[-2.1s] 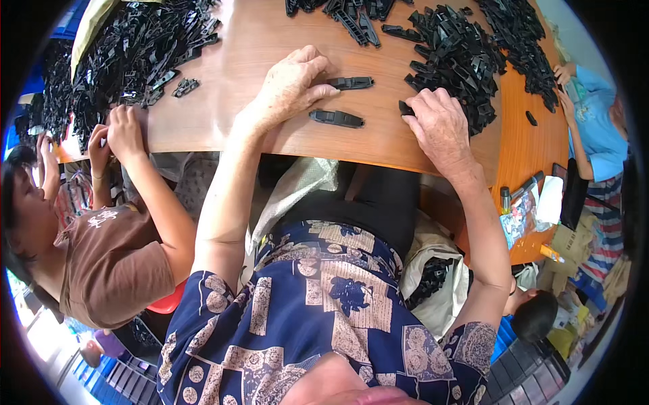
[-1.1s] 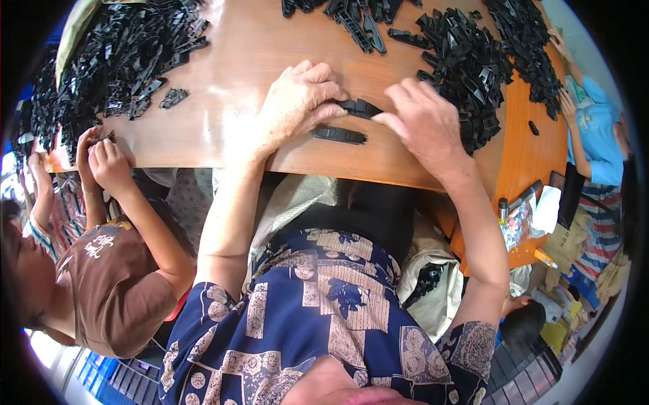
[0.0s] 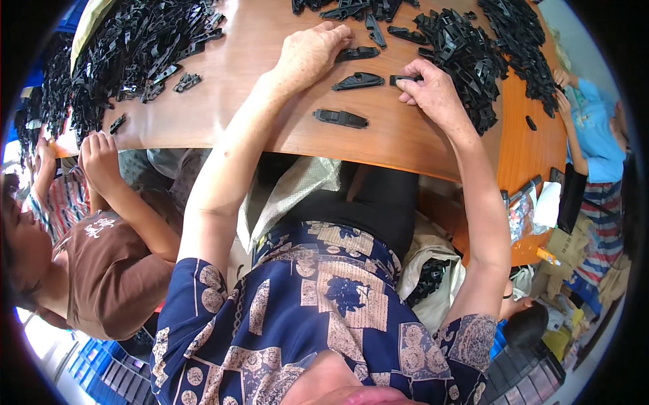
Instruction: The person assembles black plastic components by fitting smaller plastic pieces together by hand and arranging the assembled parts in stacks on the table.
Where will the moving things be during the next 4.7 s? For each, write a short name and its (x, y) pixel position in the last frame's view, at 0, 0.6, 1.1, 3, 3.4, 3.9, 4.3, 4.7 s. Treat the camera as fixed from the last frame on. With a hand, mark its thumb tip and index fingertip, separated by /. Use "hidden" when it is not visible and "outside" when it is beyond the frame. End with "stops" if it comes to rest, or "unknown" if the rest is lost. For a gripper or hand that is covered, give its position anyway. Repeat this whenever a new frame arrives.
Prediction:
black plastic clip: (357, 54) (348, 62) (346, 62) (361, 96) stops
black plastic clip: hidden hidden hidden hidden (361, 72) (379, 83) (380, 84) (376, 89)
small black plastic cap: (403, 80) (374, 93) (370, 71) hidden hidden hidden hidden hidden
small black plastic cap: hidden hidden hidden (413, 78) (406, 79) (403, 93) (396, 92) hidden
left hand: (344, 46)/(352, 35) (341, 65)/(350, 49) (336, 65)/(340, 52) (353, 65)/(358, 48) (345, 68)/(353, 54) (366, 85)/(372, 71) (367, 84)/(375, 71) (358, 78)/(364, 64)
right hand: (398, 81)/(400, 75) (375, 99)/(381, 89) (374, 77)/(383, 73) (414, 83)/(418, 74) (406, 86)/(408, 71) (405, 99)/(409, 91) (393, 99)/(406, 97) (421, 70)/(417, 57)

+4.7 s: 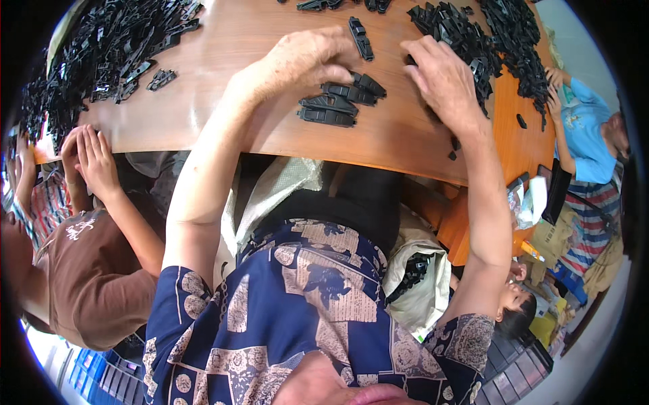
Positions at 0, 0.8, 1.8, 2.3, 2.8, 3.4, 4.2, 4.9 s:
black plastic clip: (327, 116) (327, 116) (327, 116) (327, 116) (327, 116) (327, 116) (319, 138) hidden
black plastic clip: (330, 103) (330, 103) (330, 103) (330, 103) (330, 103) (330, 103) (315, 129) hidden
black plastic clip: (350, 93) (350, 93) (350, 93) (350, 93) (350, 93) (350, 93) (324, 109) hidden
black plastic clip: (365, 84) (359, 83) (359, 83) (359, 83) (359, 83) (359, 83) (329, 91) hidden
black plastic clip: (361, 38) (356, 50) (346, 64) (346, 64) (346, 64) (346, 64) (321, 79) hidden
black plastic clip: hidden hidden (330, 2) (367, 33) (355, 41) (361, 38) (328, 64) hidden
small black plastic cap: (410, 60) (395, 55) hidden hidden hidden hidden hidden hidden
small black plastic cap: hidden hidden hidden (397, 57) (382, 45) (370, 41) hidden hidden
white woven sack: (284, 182) (284, 182) (284, 182) (284, 182) (284, 182) (284, 182) (284, 182) (266, 187)
left hand: (344, 70)/(351, 55) (338, 45)/(343, 33) (315, 13)/outside (369, 47)/(374, 20) (343, 31)/(354, 19) (350, 38)/(353, 28) (337, 165)/(331, 154) (248, 166)/(254, 161)
right hand: (412, 64)/(409, 51) (391, 64)/(401, 57) (414, 47)/(406, 37) (402, 64)/(402, 55) (379, 53)/(387, 48) (366, 48)/(380, 47) (335, 71)/(339, 54) (287, 202)/(271, 185)

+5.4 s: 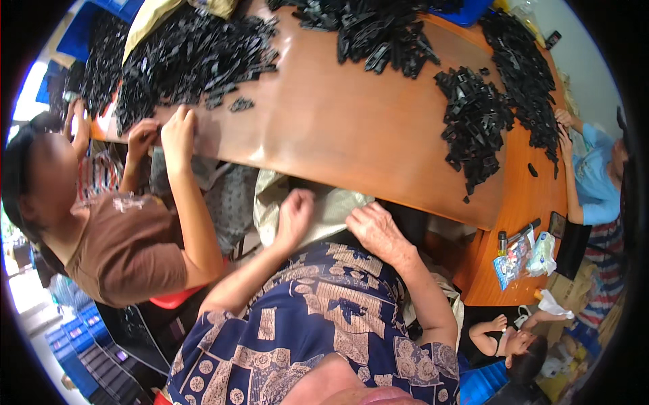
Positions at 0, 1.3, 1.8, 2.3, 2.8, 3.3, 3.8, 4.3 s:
black plastic clip: hidden hidden hidden hidden hidden hidden (373, 118) (395, 155)
bunch of long black plastic parts: (383, 40) (361, 36) (360, 53) (361, 76) (360, 82) (378, 84) (378, 97) (378, 97)
pile of small black plastic caps: (474, 124) (474, 124) (474, 124) (474, 124) (474, 124) (466, 108) (472, 121) (472, 121)
left hand: (309, 200)/(312, 197) outside (317, 12)/(309, 1) (328, 33)/(324, 23) (306, 44)/(302, 32) (371, 123)/(371, 88) (368, 121)/(368, 108) (375, 157)/(377, 147)
right hand: (354, 226)/(357, 227) (394, 14)/(404, 4) (390, 30)/(390, 10) (379, 49)/(383, 31) (416, 94)/(430, 75) (461, 118)/(473, 108) (475, 185)/(478, 175) (451, 189)/(458, 178)

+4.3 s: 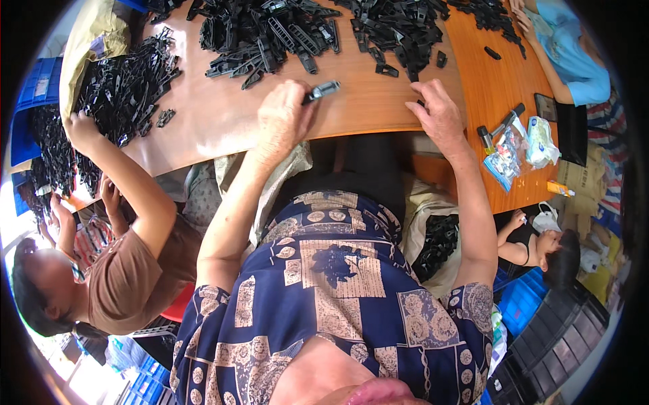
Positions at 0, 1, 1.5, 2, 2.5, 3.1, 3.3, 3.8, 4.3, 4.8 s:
black plastic clip: (320, 91) (327, 110) (331, 108) (329, 113) stops
black plastic clip: (306, 61) (306, 61) (306, 61) (306, 64) (335, 90) (329, 90) (327, 89) (335, 94) stops
black plastic clip: hidden hidden hidden hidden hidden hidden hidden hidden (292, 35) (354, 62)
small black plastic cap: hidden (382, 96) (352, 108) hidden hidden hidden hidden hidden hidden hidden
small black plastic cap: (386, 70) (386, 70) (386, 70) (379, 73) (372, 76) (356, 91) (352, 91) hidden hidden hidden
small black plastic cap: hidden hidden hidden hidden hidden hidden hidden hidden (416, 65) (407, 77)
left hand: (311, 103)/(306, 92) (317, 118)/(314, 104) (323, 118)/(321, 104) (306, 80)/(308, 62) (336, 95)/(334, 79) (327, 98)/(320, 85) (328, 99)/(323, 86) (303, 74)/(304, 55) (280, 40)/(284, 27) (354, 72)/(355, 61)
right hand: (410, 104)/(413, 89) (383, 98)/(386, 88) (354, 116)/(362, 108) (369, 68)/(377, 56) (374, 77)/(369, 64) (358, 96)/(363, 88) (354, 97)/(361, 91) (395, 66)/(411, 62) (410, 65)/(419, 59) (406, 84)/(409, 70)

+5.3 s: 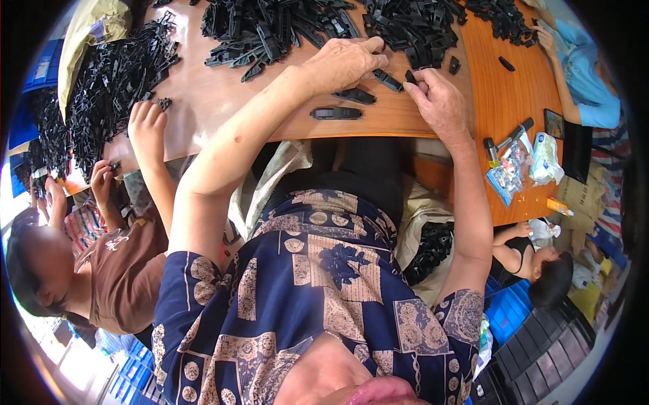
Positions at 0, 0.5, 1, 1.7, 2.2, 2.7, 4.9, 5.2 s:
black plastic clip: (337, 113) (337, 113) (324, 127) hidden hidden hidden hidden hidden
black plastic clip: (354, 96) (354, 96) (320, 121) hidden hidden hidden hidden hidden
black plastic clip: (385, 79) (380, 76) (338, 100) hidden hidden hidden hidden hidden
black plastic clip: hidden hidden hidden hidden (304, 103) (316, 121) (308, 115) (308, 115)
black plastic clip: hidden hidden hidden hidden (304, 87) (297, 80) (323, 90) (324, 93)
black plastic clip: hidden hidden hidden (261, 64) (306, 62) stops
small black plastic cap: (411, 78) (391, 78) hidden hidden hidden hidden hidden hidden
small black plastic cap: hidden hidden hidden hidden (429, 73) (386, 88) hidden hidden
left hand: (368, 74)/(384, 61) (370, 79)/(373, 66) (327, 131)/(325, 107) (265, 71)/(251, 49) (296, 109)/(298, 93) (317, 124)/(319, 107) (315, 97)/(316, 82) (319, 98)/(320, 86)
right hand: (408, 85)/(417, 79) (391, 87)/(406, 85) (350, 108)/(361, 103) (421, 80)/(426, 72) (434, 80)/(436, 67) (388, 97)/(384, 89) (396, 82)/(391, 76) (384, 90)/(388, 80)

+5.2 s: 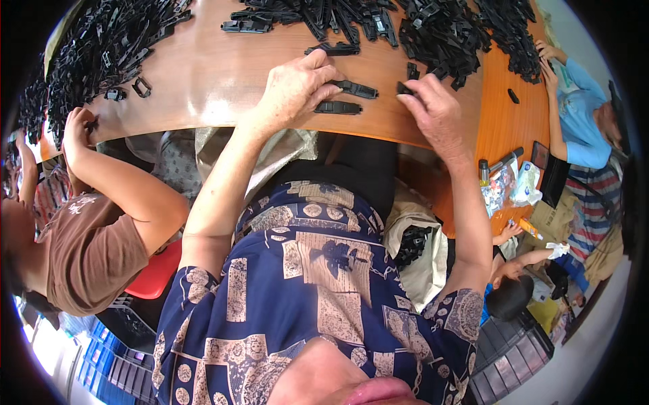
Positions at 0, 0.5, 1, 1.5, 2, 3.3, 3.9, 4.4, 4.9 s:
black plastic clip: (354, 89) (350, 85) (363, 101) stops
black plastic clip: (334, 50) (334, 50) (347, 61) (363, 78) (367, 78) (372, 86) stops
black plastic clip: hidden hidden hidden hidden hidden (316, 61) (363, 62) (379, 67) (390, 71)
small black plastic cap: (405, 89) (364, 89) hidden hidden hidden hidden hidden hidden hidden
small black plastic cap: (413, 71) (413, 71) (402, 75) (398, 77) (384, 82) hidden hidden hidden hidden
small black plastic cap: hidden hidden hidden hidden hidden (411, 72) (395, 75) (397, 66) (403, 74)
left hand: (335, 89)/(337, 78) (337, 89)/(339, 78) (327, 74)/(334, 68) (345, 78)/(343, 64) (349, 85)/(351, 71) (311, 56)/(329, 46) (354, 63)/(358, 52) (364, 66)/(366, 55) (371, 69)/(373, 59)
right hand: (402, 96)/(408, 88) (359, 95)/(374, 90) (401, 76)/(399, 61) (397, 82)/(400, 75) (383, 89)/(392, 85) (409, 76)/(416, 71) (393, 81)/(401, 75) (399, 72)/(404, 61) (408, 81)/(416, 76)

